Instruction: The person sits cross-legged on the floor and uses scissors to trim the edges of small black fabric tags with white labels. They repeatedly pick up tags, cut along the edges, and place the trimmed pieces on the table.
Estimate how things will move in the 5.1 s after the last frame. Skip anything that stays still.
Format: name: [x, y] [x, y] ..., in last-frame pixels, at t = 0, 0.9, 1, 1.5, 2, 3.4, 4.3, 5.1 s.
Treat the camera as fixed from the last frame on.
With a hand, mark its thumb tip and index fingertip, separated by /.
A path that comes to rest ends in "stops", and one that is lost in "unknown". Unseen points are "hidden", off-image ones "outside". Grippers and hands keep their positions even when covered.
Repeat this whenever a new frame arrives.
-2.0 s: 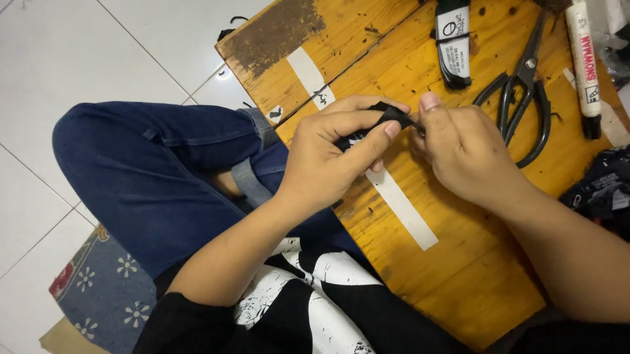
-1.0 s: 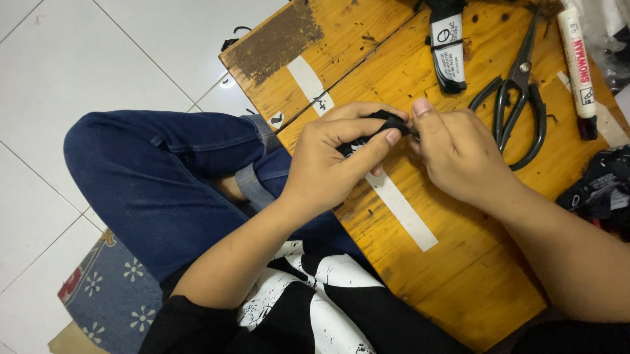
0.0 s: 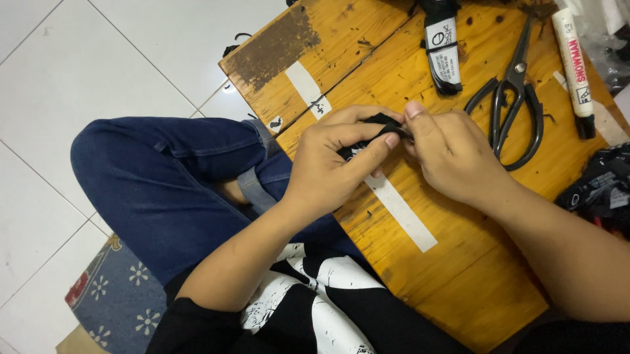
bunch of black fabric tags with white labels: [372, 135] [374, 134] [374, 135] [374, 134] [374, 134] [369, 145] [375, 143] [380, 145]
small dark thread snips: [407, 135] [407, 135] [406, 134] [407, 133] [406, 134] [434, 150] [456, 126] [454, 131]
left hand: [395, 139]/[403, 135] [394, 140]/[404, 134] [393, 139]/[403, 133] [395, 138]/[406, 132] [397, 139]/[405, 136] [373, 130]/[384, 102] [377, 131]/[374, 89] [383, 139]/[382, 134]
right hand: [411, 107]/[433, 165] [411, 105]/[423, 165] [411, 106]/[425, 165] [411, 104]/[433, 165] [410, 105]/[427, 165] [377, 158]/[380, 149] [389, 125]/[396, 120] [394, 139]/[400, 129]

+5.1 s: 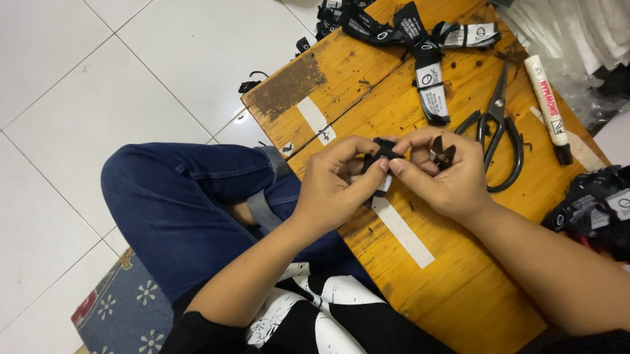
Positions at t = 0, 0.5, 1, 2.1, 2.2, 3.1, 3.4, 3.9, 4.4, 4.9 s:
bunch of black fabric tags with white labels: [379, 167] [381, 167] [374, 163] stops
small dark thread snips: [442, 155] [457, 135] [416, 149] [405, 154] [405, 154] [402, 153] [402, 154] [402, 154] [402, 156] [455, 138]
left hand: [381, 162]/[381, 157] [381, 158]/[383, 158] [381, 154]/[385, 150] [382, 157]/[385, 151] [382, 158]/[385, 151] [385, 161]/[386, 156] [386, 160]/[386, 155] [386, 161]/[387, 154] [385, 161]/[387, 156] [396, 171]/[394, 156]
right hand: [391, 162]/[397, 154] [412, 136]/[408, 138] [428, 117]/[395, 174] [414, 121]/[410, 182] [413, 120]/[408, 182] [409, 126]/[410, 186] [404, 124]/[411, 186] [406, 124]/[412, 186] [408, 125]/[414, 187] [420, 139]/[410, 137]

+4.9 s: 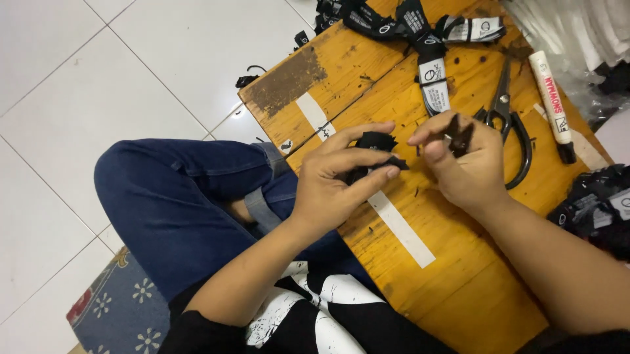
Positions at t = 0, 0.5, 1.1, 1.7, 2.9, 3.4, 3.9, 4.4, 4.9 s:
small dark thread snips: [459, 137] [456, 138] [450, 160] [453, 152] [447, 149] [443, 147] [445, 141] [409, 152] [407, 157]
left hand: [398, 171]/[396, 155] [390, 171]/[395, 159] [390, 172]/[386, 152] [386, 166]/[381, 157] [386, 162]/[393, 165] [382, 167]/[387, 165] [384, 161]/[389, 167] [384, 158]/[387, 160] [383, 155]/[389, 156]
right hand: [423, 137]/[412, 135] [399, 149]/[403, 142] [389, 174]/[396, 162] [398, 154]/[398, 150] [393, 163]/[392, 154] [398, 157]/[396, 148] [399, 153]/[396, 146] [418, 122]/[402, 176] [413, 123]/[406, 184]

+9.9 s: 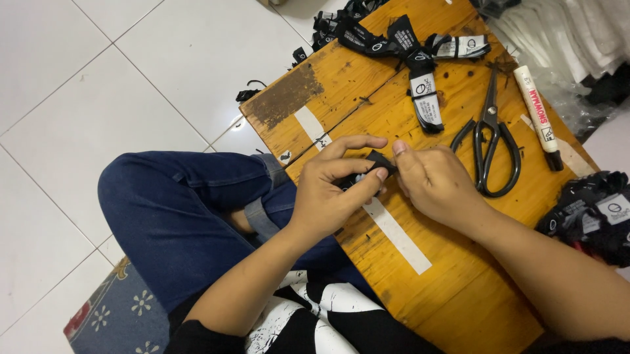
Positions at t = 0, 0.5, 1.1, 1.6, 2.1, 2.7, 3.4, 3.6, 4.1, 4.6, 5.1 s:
small dark thread snips: [396, 169] [397, 170] [396, 169] [396, 170] [396, 171] [396, 172] [398, 170] [423, 146] [436, 152] [457, 131] [432, 156]
left hand: [381, 170]/[385, 172] [380, 171]/[385, 173] [380, 172]/[387, 173] [383, 173]/[388, 173] [384, 173]/[389, 173] [386, 174]/[391, 174] [385, 174]/[391, 176] [382, 171]/[390, 175] [388, 180]/[392, 181] [386, 179]/[389, 186] [389, 181]/[389, 187]
right hand: [400, 141]/[411, 199] [399, 142]/[409, 199] [399, 141]/[406, 198] [400, 141]/[408, 198] [400, 140]/[411, 198] [401, 142]/[414, 200] [400, 141]/[408, 197] [427, 126]/[401, 166] [386, 166]/[382, 160] [417, 123]/[409, 128] [384, 162]/[381, 160]

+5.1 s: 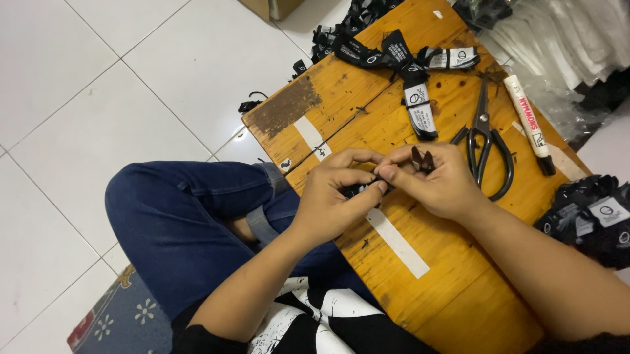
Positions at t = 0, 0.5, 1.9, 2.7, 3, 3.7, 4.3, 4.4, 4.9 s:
bunch of black fabric tags with white labels: [366, 186] [367, 184] [364, 180] [357, 173] stops
small dark thread snips: [423, 161] [454, 133] [390, 175] [387, 166] stops
left hand: [384, 186]/[383, 191] [379, 184]/[381, 191] [378, 178]/[385, 180] [370, 170]/[377, 170] [369, 171]/[373, 166] [371, 170]/[375, 165] stops
right hand: [378, 168]/[376, 166] [416, 131]/[408, 144] [395, 146]/[403, 197] stops

